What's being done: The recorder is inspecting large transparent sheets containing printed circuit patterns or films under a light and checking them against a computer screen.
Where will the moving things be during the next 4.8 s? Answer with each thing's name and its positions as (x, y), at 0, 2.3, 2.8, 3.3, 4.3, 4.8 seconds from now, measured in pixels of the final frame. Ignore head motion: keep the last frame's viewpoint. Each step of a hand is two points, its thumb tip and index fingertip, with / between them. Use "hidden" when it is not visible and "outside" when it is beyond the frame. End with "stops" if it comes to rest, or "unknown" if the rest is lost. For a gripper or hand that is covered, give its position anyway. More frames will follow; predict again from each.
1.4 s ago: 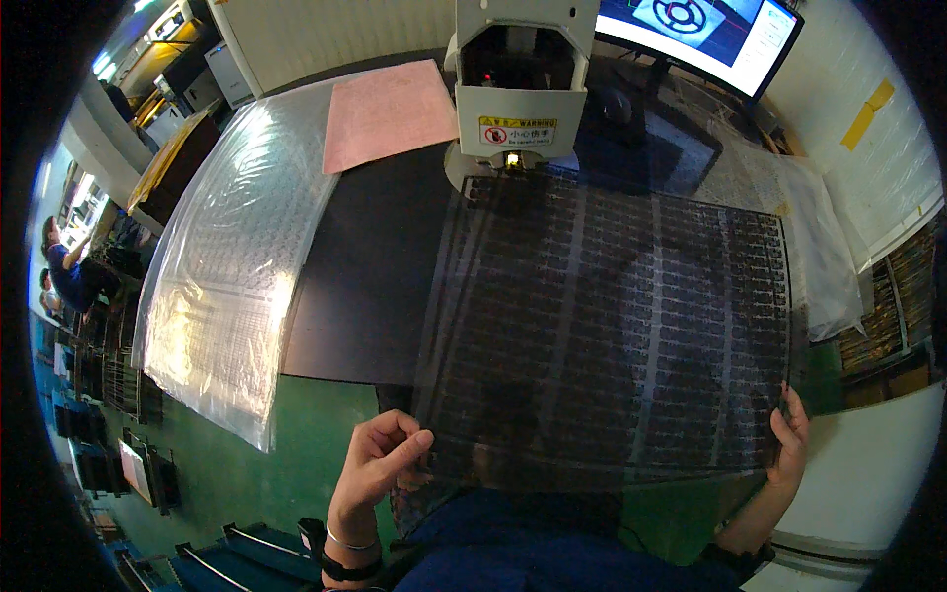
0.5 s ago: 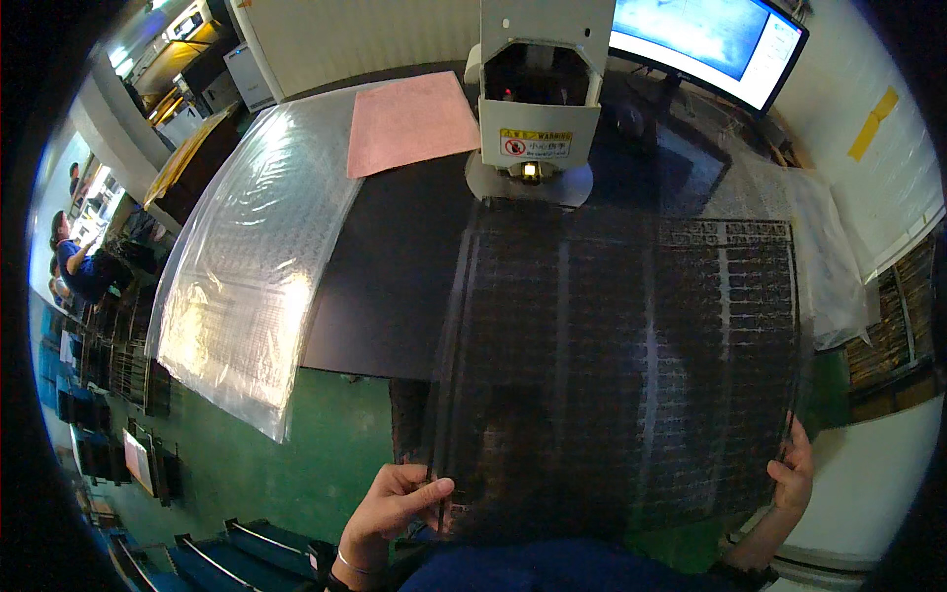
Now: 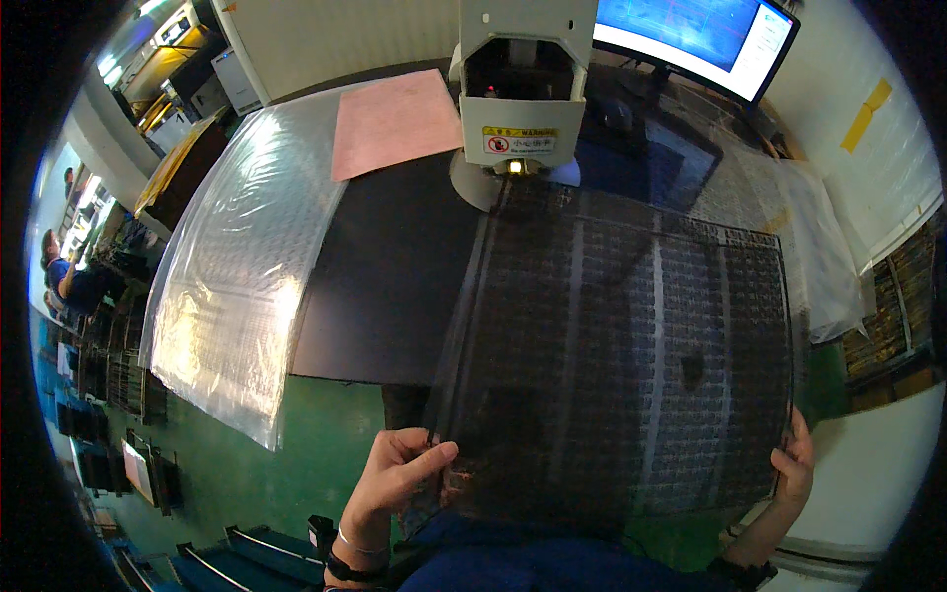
dark circuit-patterned transparent film sheets: (627, 352) (554, 353) (556, 363) (448, 331) (366, 361) (395, 346)
left hand: (454, 450)/(445, 469) (402, 442)/(412, 437) (304, 442)/(195, 342) (251, 368)/(262, 339) (290, 469)/(291, 454) (244, 467)/(245, 455)
right hand: (776, 454)/(786, 401) (762, 414)/(762, 387) (728, 365)/(726, 345) (770, 304)/(771, 262) (513, 487)/(506, 476) (563, 453)/(558, 459)

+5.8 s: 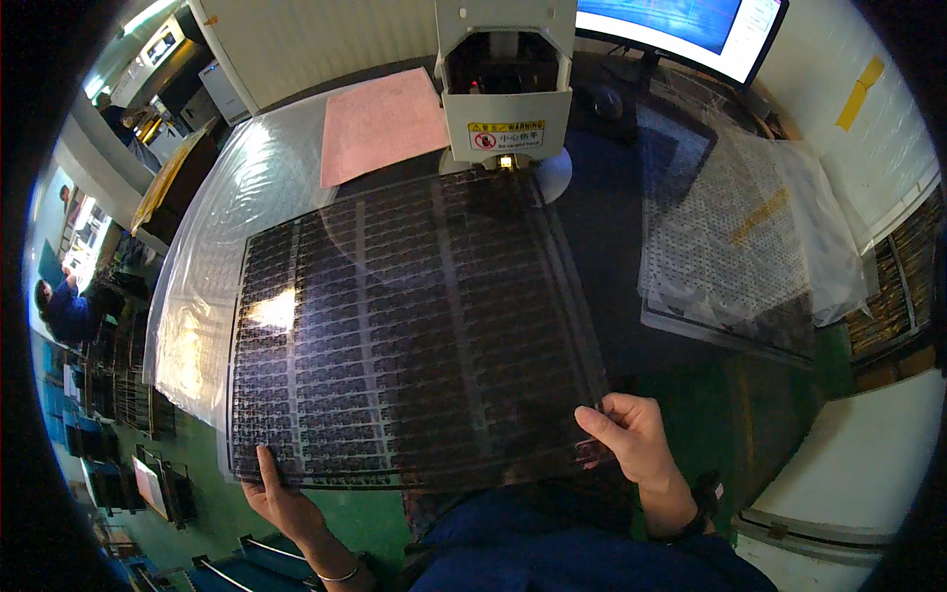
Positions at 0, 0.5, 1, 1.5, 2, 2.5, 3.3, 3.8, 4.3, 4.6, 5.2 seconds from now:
dark circuit-patterned transparent film sheets: (407, 324) (409, 320) (409, 319) (407, 320) (390, 357) (410, 353) (416, 333) (414, 330) (413, 329) (414, 329) (417, 345)
left hand: (257, 453)/(254, 443) (259, 449)/(255, 438) (260, 449)/(256, 438) (264, 450)/(256, 439) (254, 473)/(250, 462) (261, 467)/(251, 456) (261, 455)/(254, 445) (260, 453)/(253, 443) (262, 452)/(254, 442) (264, 452)/(254, 442) (266, 464)/(256, 451)
right hand: (584, 414)/(590, 436) (586, 407)/(589, 427) (586, 404)/(589, 426) (585, 408)/(587, 423) (565, 457)/(556, 444) (590, 450)/(576, 430) (601, 413)/(597, 413) (600, 409)/(593, 408) (599, 408)/(595, 406) (599, 408)/(594, 404) (600, 428)/(597, 426)

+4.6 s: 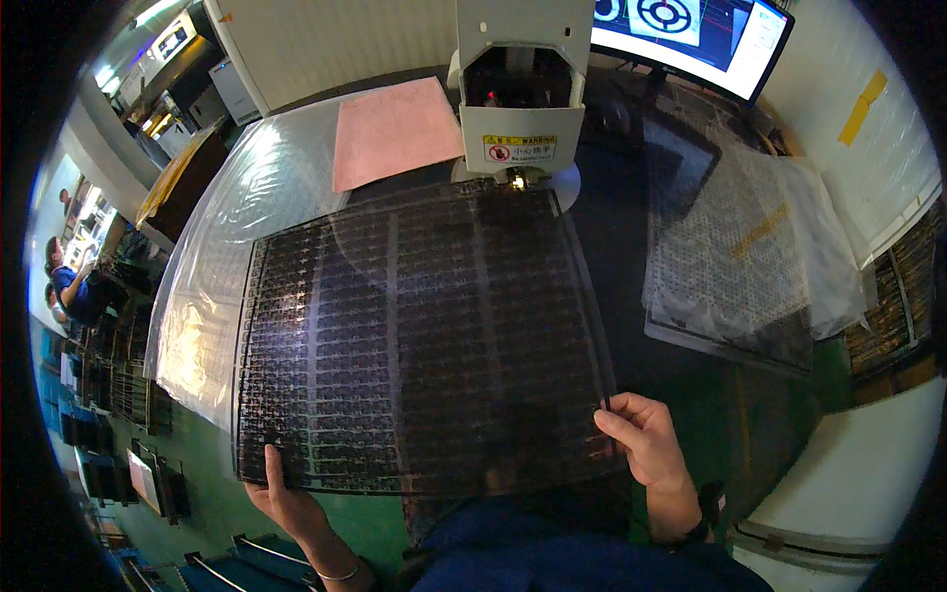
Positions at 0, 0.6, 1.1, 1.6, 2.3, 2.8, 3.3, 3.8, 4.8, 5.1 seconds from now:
dark circuit-patterned transparent film sheets: (423, 334) (426, 350) (429, 335) (429, 332) (427, 331) (377, 378) (299, 317) (325, 268) (414, 275) (587, 375)
left hand: (267, 451)/(258, 441) (269, 463)/(259, 450) (269, 451)/(255, 439) (269, 449)/(255, 435) (269, 447)/(257, 434) (254, 479)/(234, 466) (238, 486)/(224, 461) (257, 460)/(237, 433) (261, 472)/(267, 458) (412, 492)/(404, 461)
right hand: (602, 416)/(597, 413) (603, 436)/(599, 434) (609, 421)/(603, 420) (610, 416)/(604, 414) (611, 413)/(604, 412) (548, 447)/(540, 428) (518, 425)/(517, 397) (583, 394)/(588, 378) (639, 396)/(646, 382) (753, 433)/(754, 403)

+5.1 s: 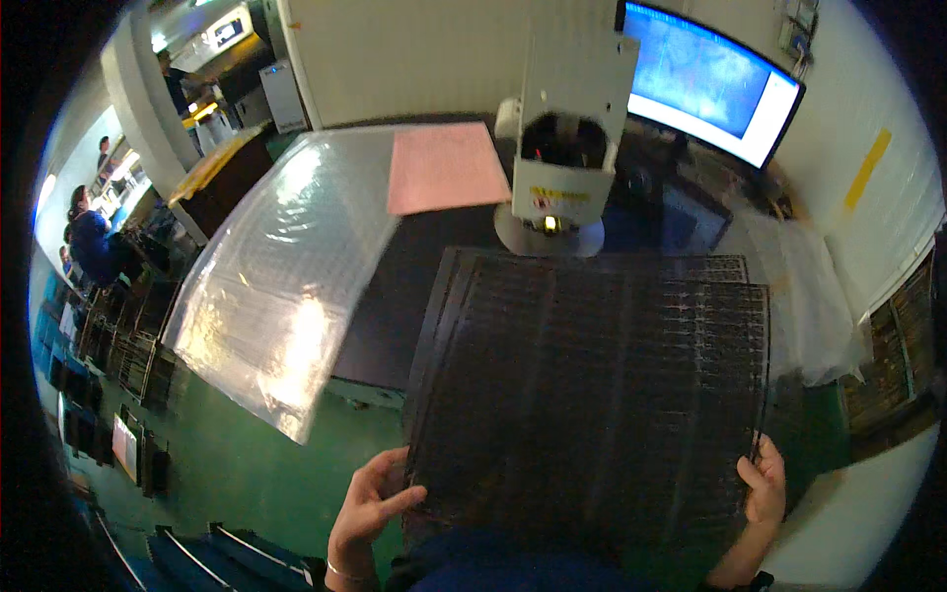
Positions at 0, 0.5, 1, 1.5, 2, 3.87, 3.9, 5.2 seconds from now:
dark circuit-patterned transparent film sheets: (595, 397) (613, 388) (618, 370) (616, 362) (615, 358) (634, 401) (635, 400) (636, 382)
left hand: (423, 491)/(417, 463) (441, 479)/(430, 485) (450, 451)/(436, 459) (450, 436)/(440, 447) (452, 429)/(442, 439) (472, 474)/(465, 497) (475, 470)/(466, 495) (473, 438)/(467, 459)
right hand: (742, 461)/(744, 434) (760, 449)/(762, 428) (766, 431)/(766, 415) (762, 421)/(762, 404) (763, 419)/(761, 399) (769, 467)/(775, 427) (770, 467)/(776, 427) (774, 456)/(776, 418)

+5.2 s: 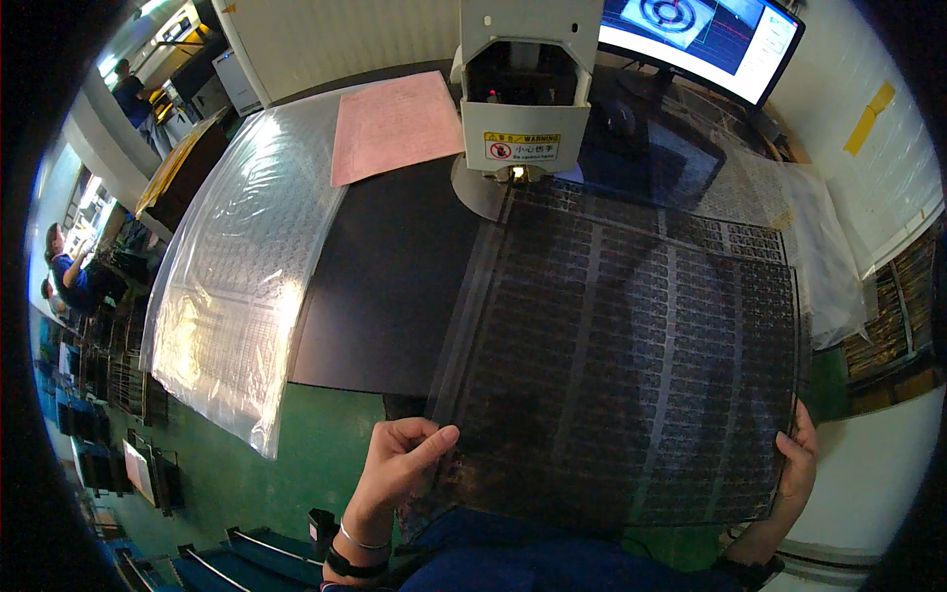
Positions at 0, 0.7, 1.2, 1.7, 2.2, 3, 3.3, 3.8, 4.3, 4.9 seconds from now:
dark circuit-patterned transparent film sheets: (632, 355) (606, 362) (601, 333) (314, 242) (341, 224) (373, 243) (382, 229) (380, 145) (415, 148) (465, 88)
left hand: (451, 430)/(447, 452) (449, 412)/(461, 416) (451, 433)/(456, 416) (226, 501)/(216, 488) (225, 498)/(213, 487) (217, 508)/(213, 508) (221, 508)/(225, 515) (152, 452)/(173, 445) (140, 398)/(179, 389) (167, 307)/(181, 296)

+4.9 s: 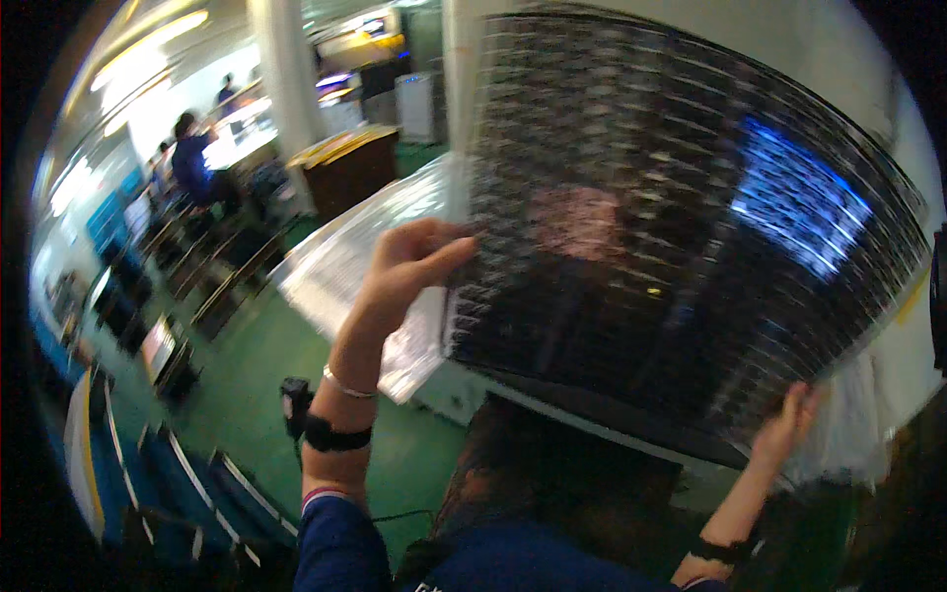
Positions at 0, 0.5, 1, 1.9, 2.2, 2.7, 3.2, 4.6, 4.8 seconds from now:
dark circuit-patterned transparent film sheets: (673, 229) (656, 285) (672, 263) (826, 379) (797, 386) (782, 378) (774, 385) stops
left hand: (468, 242)/(466, 243) (488, 260)/(495, 257) (478, 251)/(479, 253) (537, 327)/(524, 278) (492, 386)/(481, 347) (362, 357)/(345, 345) (345, 329)/(334, 334) (317, 306)/(307, 316) (314, 308)/(306, 320)
right hand: (799, 387)/(805, 378) (745, 370)/(743, 363) (751, 367)/(749, 362) (805, 470)/(805, 462) (790, 446)/(787, 441) (802, 436)/(797, 423) (789, 433)/(786, 413) (748, 409)/(747, 399) (747, 409)/(746, 400)

